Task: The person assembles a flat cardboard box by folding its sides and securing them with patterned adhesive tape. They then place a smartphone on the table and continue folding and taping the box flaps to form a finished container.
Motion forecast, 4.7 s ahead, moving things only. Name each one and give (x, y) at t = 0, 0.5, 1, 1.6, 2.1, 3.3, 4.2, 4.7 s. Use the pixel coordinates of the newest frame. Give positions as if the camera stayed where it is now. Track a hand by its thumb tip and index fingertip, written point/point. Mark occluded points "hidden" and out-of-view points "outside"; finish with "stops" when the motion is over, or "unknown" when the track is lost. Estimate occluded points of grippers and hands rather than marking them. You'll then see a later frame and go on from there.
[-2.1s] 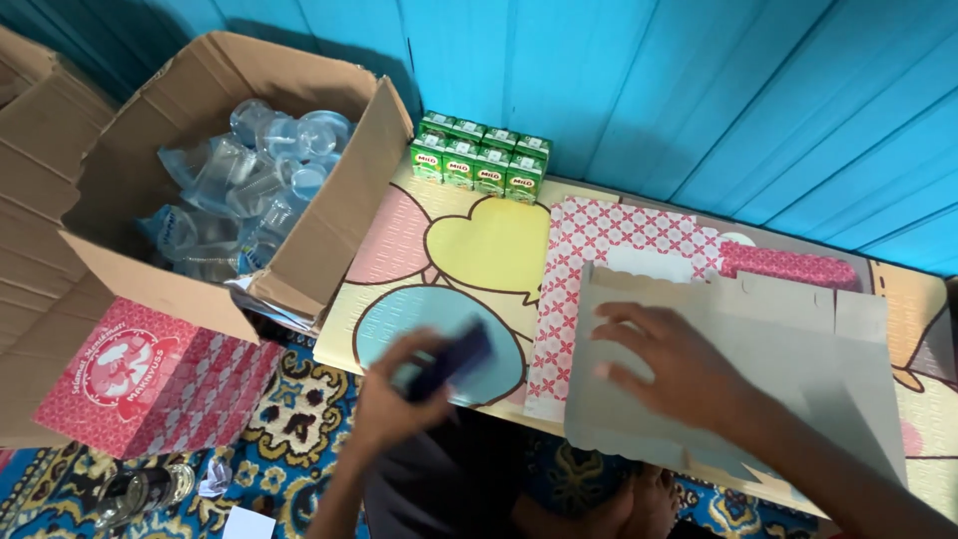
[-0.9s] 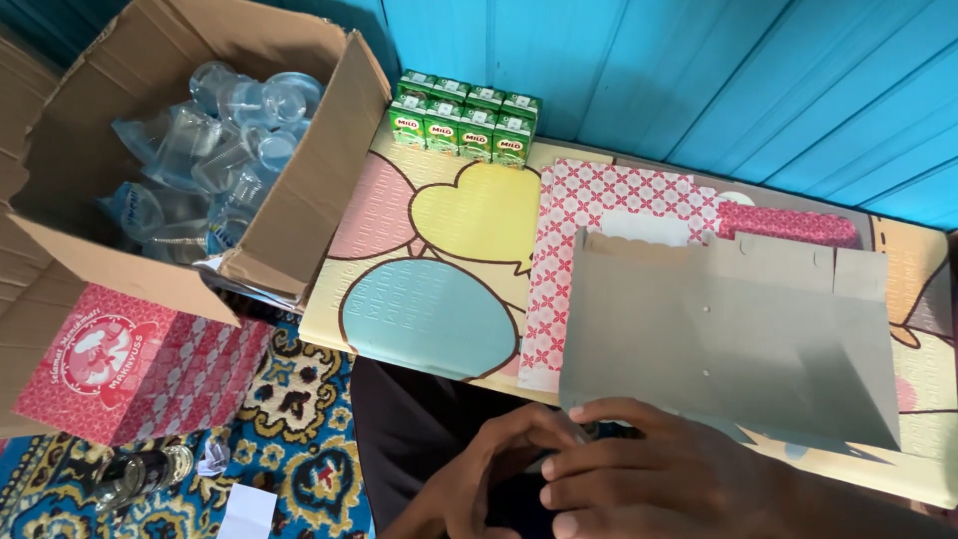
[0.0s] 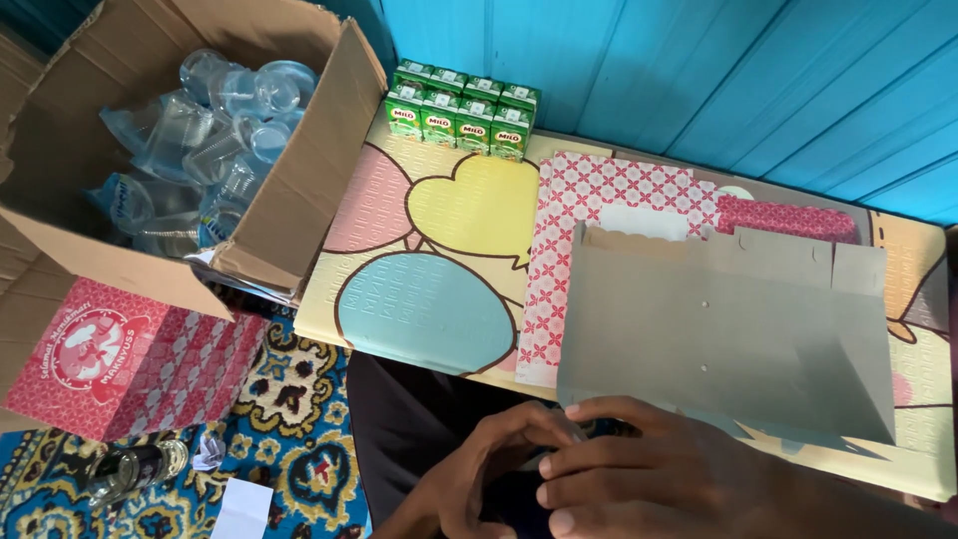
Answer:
dark blue smartphone: (516, 494) (519, 497) (521, 497) (522, 498) (526, 495) (527, 497) (419, 272) (381, 257)
left hand: (516, 531)/(570, 445) (516, 533)/(573, 439) (510, 534)/(582, 443) (510, 533)/(586, 440) (512, 524)/(587, 439) (510, 525)/(580, 430) (428, 295)/(406, 241) (438, 300)/(427, 283)
right hand: outside/(550, 513) outside/(548, 505) outside/(541, 506) outside/(542, 499) (610, 536)/(543, 491) (610, 514)/(539, 494) (754, 279)/(733, 230) (693, 339)/(680, 311)

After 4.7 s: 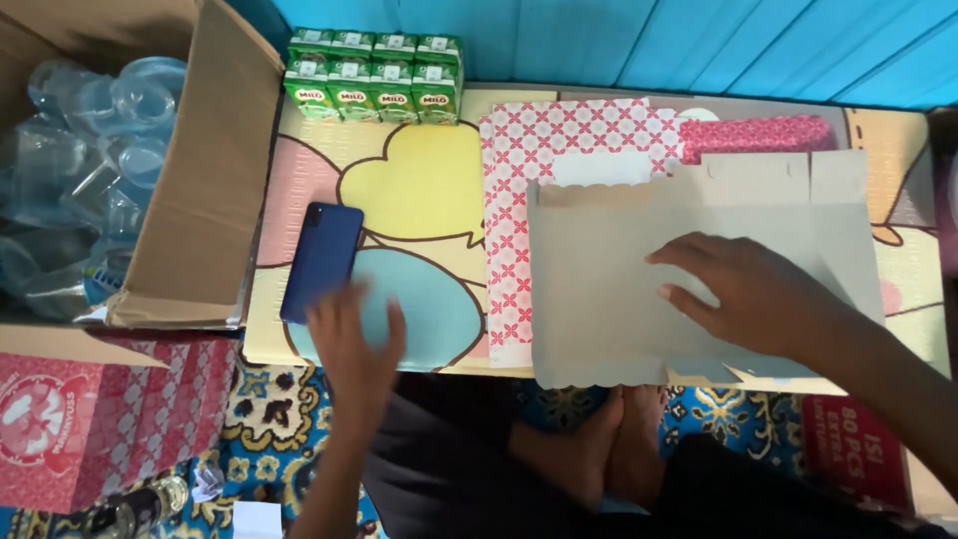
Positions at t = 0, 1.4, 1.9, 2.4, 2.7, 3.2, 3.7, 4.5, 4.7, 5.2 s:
flat cardboard box blank: (700, 274) (700, 274) (700, 274) (700, 274) (700, 274) (707, 266) (702, 278) (729, 283) stops
right hand: (666, 292)/(649, 262) (616, 152)/(609, 126) (631, 161)/(620, 134) (617, 235)/(604, 195) (561, 263)/(554, 209) (579, 236)/(584, 175) (652, 201)/(643, 174) (672, 192)/(665, 183) (671, 199)/(666, 192) (659, 201)/(660, 190)

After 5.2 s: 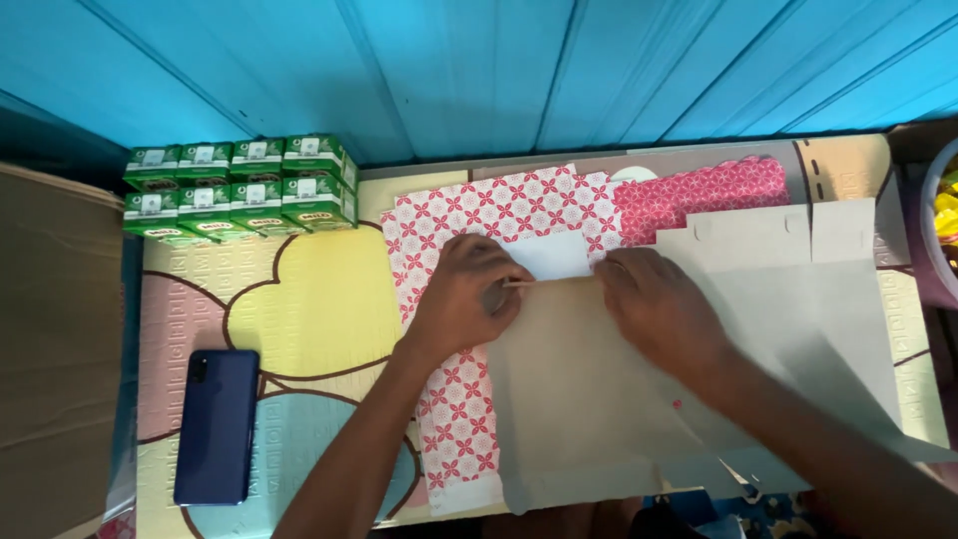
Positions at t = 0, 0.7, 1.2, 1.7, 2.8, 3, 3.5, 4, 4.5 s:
left hand: (518, 295)/(527, 281) (520, 285)/(519, 282) (527, 291)/(527, 284) (553, 285)/(552, 283) (550, 284)/(564, 286) (559, 284)/(570, 284) (572, 282)/(578, 285) stops
right hand: (600, 293)/(600, 279) (525, 360)/(521, 311) (533, 363)/(535, 305) (535, 364)/(537, 308) (558, 366)/(558, 310) (561, 366)/(558, 310) (584, 363)/(584, 306) (586, 363)/(584, 305) (608, 358)/(606, 305)

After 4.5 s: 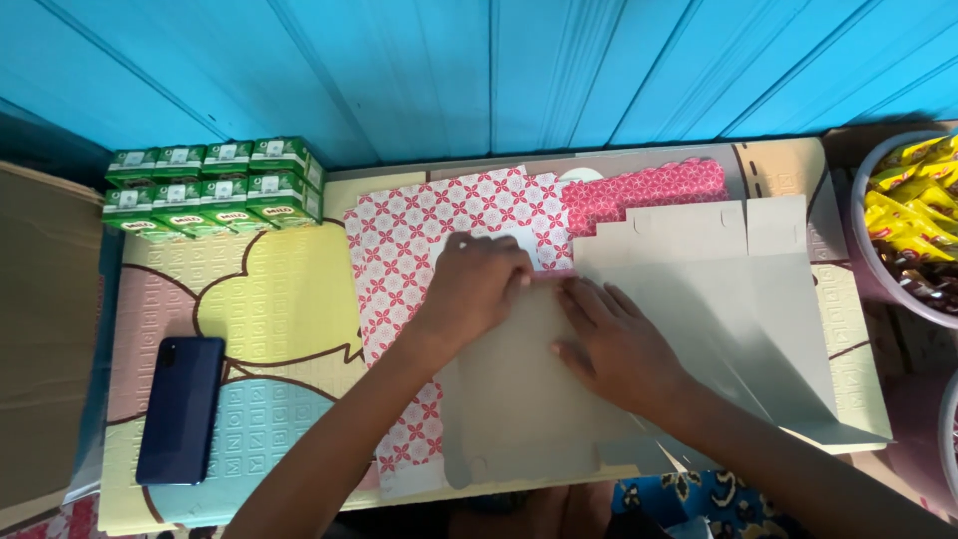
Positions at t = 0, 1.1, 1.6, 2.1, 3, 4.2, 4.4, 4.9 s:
flat cardboard box blank: (635, 355) (624, 354) (623, 348) (623, 338) (624, 339) (617, 339) stops
left hand: (519, 277)/(522, 279) (463, 286)/(472, 281) (462, 283)/(473, 275) (458, 282)/(470, 276) (457, 285)/(466, 275) (426, 263)/(453, 252) stops
right hand: (558, 349)/(557, 299) (556, 278)/(560, 273) (542, 275)/(548, 271) (522, 280)/(528, 276) (500, 281)/(504, 277) (473, 293)/(482, 283) (464, 293)/(475, 284) (473, 288)/(479, 282)

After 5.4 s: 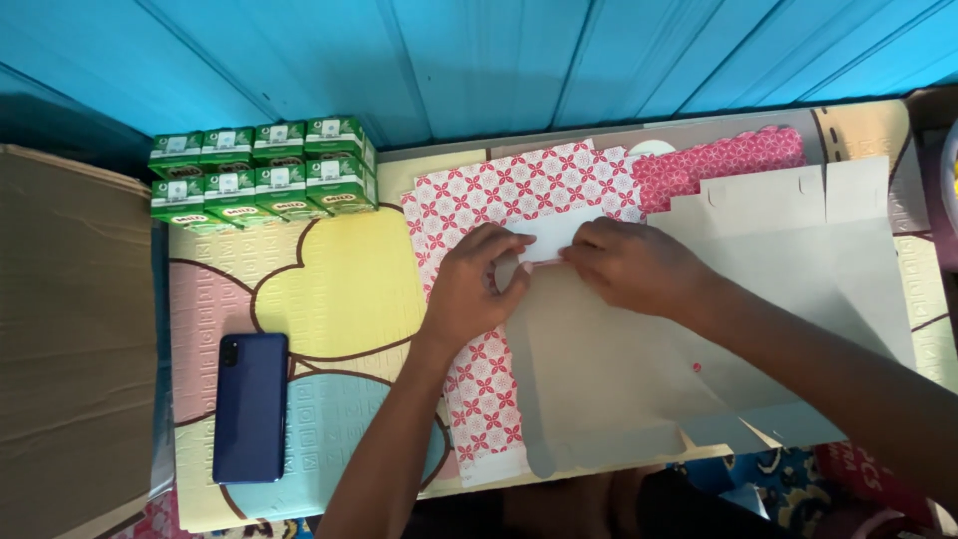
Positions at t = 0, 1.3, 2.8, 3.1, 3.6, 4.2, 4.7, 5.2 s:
left hand: (528, 266)/(533, 242) (535, 274)/(533, 268) stops
right hand: (575, 263)/(583, 263) (598, 264)/(608, 265) (617, 262)/(626, 263) (620, 261)/(628, 261) (628, 257)/(638, 257) (623, 261)/(634, 264) (601, 263)/(611, 262) (587, 266)/(598, 267)

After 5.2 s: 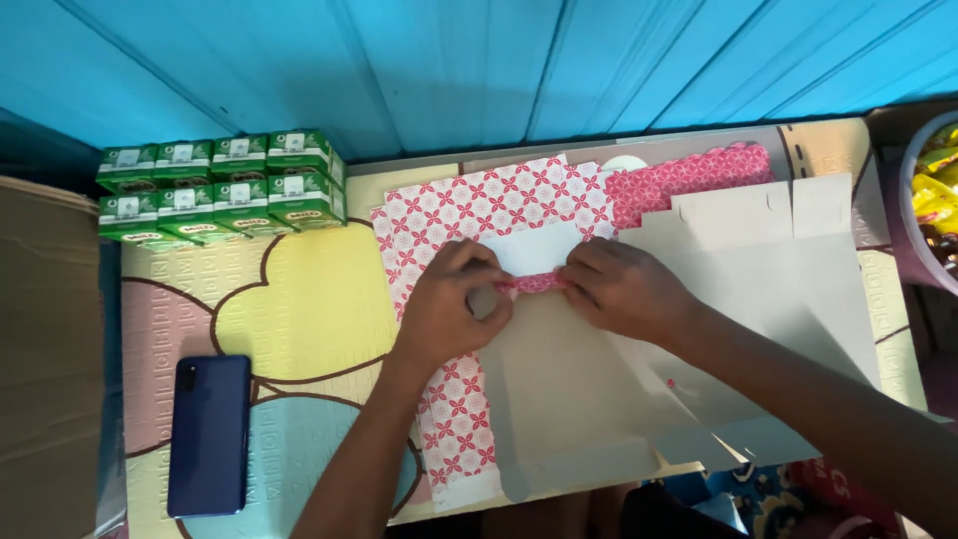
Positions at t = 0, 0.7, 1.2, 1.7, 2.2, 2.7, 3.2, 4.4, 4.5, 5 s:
flat cardboard box blank: (687, 343) (677, 339) (666, 345) (694, 399) outside (604, 299) (570, 320) (564, 307) stops
left hand: (511, 294)/(510, 284) (513, 298)/(512, 269) (484, 285)/(497, 250) (390, 242)/(436, 239) (405, 220)/(433, 225) (258, 254)/(316, 225) (454, 346)/(457, 323) (716, 360)/(784, 343) (709, 359)/(774, 343) (723, 355)/(775, 341)
right hand: (560, 283)/(572, 283) (540, 292)/(549, 289) (536, 283)/(540, 276) (650, 286)/(635, 254) outside (869, 296)/(862, 312) (749, 349)/(726, 360) (676, 486)/(709, 394) (679, 475)/(710, 380) (682, 473)/(716, 376)

